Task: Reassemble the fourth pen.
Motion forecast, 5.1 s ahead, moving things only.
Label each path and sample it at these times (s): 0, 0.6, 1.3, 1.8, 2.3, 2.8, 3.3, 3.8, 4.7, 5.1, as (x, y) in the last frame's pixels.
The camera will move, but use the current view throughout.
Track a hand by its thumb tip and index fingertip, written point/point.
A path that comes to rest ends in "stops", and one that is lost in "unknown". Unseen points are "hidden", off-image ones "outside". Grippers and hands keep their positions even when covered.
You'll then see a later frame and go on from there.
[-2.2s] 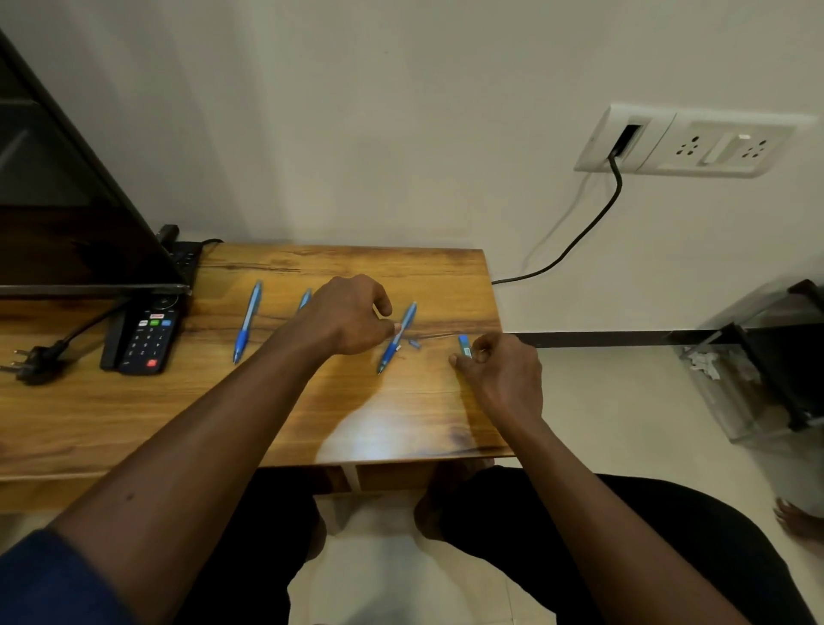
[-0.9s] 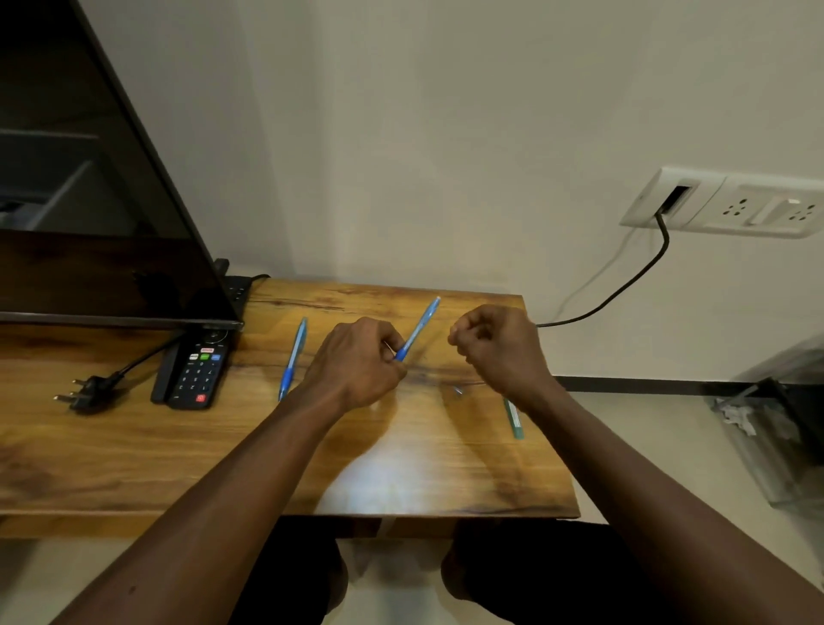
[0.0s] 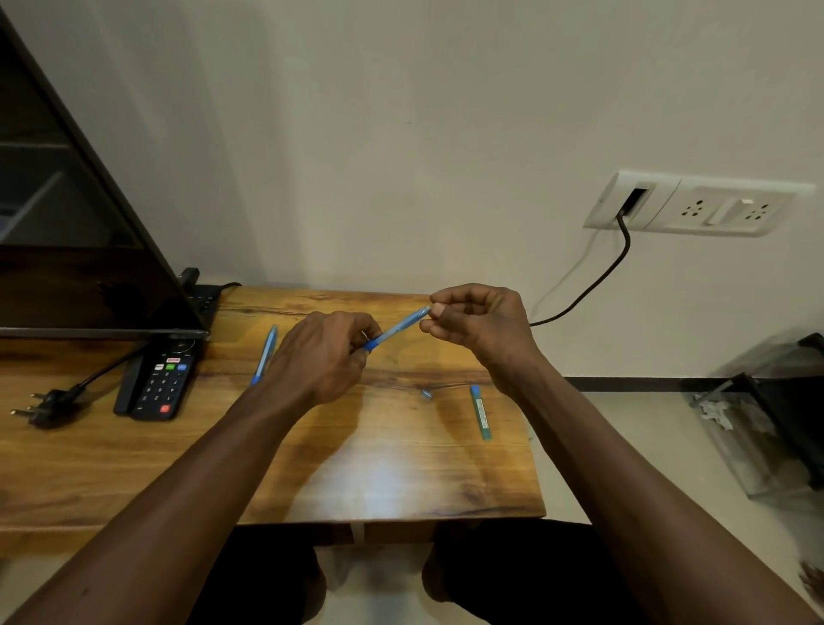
blue mechanical pen: (391, 332) (388, 328) (382, 334) (399, 332) (385, 333) (374, 339) (390, 344) (401, 340) (400, 336) (402, 333)
small translucent blue pen cap: (426, 393) (426, 393) (426, 393) (426, 393) (426, 393) (432, 357) (439, 319) (443, 312) stops
tiny white eraser plug: (430, 308) (426, 307) (428, 332) (445, 330) (426, 317) (409, 311) (425, 318) hidden hidden hidden
left hand: (362, 348)/(378, 331) (355, 341)/(373, 322) (349, 327)/(367, 315) (362, 324)/(381, 310) (348, 341)/(365, 330) (344, 357)/(357, 341) (356, 363)/(373, 349) (368, 361)/(384, 346) (370, 346)/(387, 334) (374, 351)/(386, 332)
right hand: (437, 313)/(434, 304) (434, 316)/(429, 305) (438, 331)/(427, 321) (453, 333)/(444, 322) (431, 319)/(431, 305) (420, 394)/(421, 380) (444, 317)/(438, 316) (447, 310)/(440, 308) (440, 309)/(436, 309) (443, 302)/(436, 300)

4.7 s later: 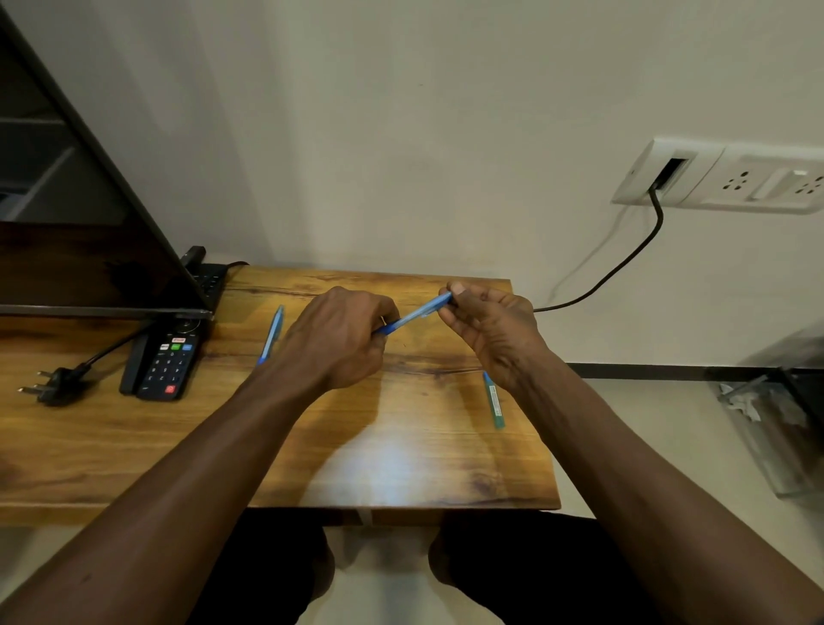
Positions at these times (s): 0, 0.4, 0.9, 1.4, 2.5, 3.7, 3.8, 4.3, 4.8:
blue mechanical pen: (409, 318) (411, 314) (465, 301) (503, 273) (501, 275) (503, 271) (503, 271) (493, 276) (489, 270)
small translucent blue pen cap: (448, 296) (451, 290) (526, 279) (578, 267) (574, 263) (575, 252) (576, 252) (560, 246) (554, 241)
left hand: (377, 328)/(396, 315) (382, 333)/(394, 313) (430, 325)/(425, 320) (467, 289)/(459, 282) (463, 293)/(459, 285) (468, 294)/(461, 286) (468, 295)/(461, 285) (462, 301)/(454, 278) (430, 305)/(453, 274)
right hand: (453, 290)/(448, 290) (456, 282)/(448, 280) (524, 264)/(511, 275) (557, 260)/(553, 261) (557, 258)/(552, 256) (559, 250)/(554, 249) (553, 249)/(556, 247) (543, 243)/(543, 245) (532, 245)/(540, 242)

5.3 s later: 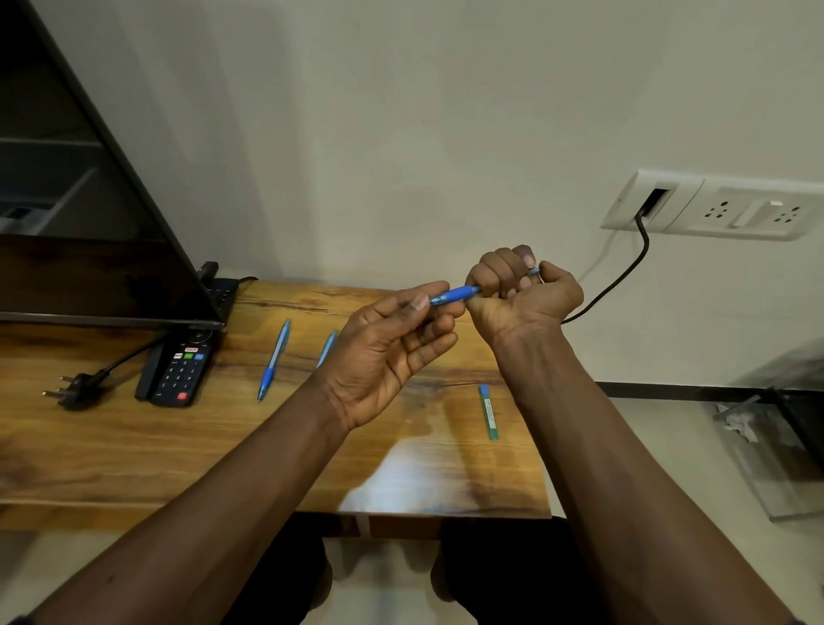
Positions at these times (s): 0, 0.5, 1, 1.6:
blue mechanical pen: (483, 287) (466, 292) (384, 307) (299, 350)
small translucent blue pen cap: (534, 272) (517, 273) (415, 267) (307, 318)
left hand: (425, 303)/(446, 289) (409, 311)/(430, 297) (354, 346)/(357, 329) (298, 377)/(288, 365)
right hand: (527, 266)/(524, 271) (505, 270)/(511, 270) (402, 258)/(399, 267) (344, 410)/(372, 358)

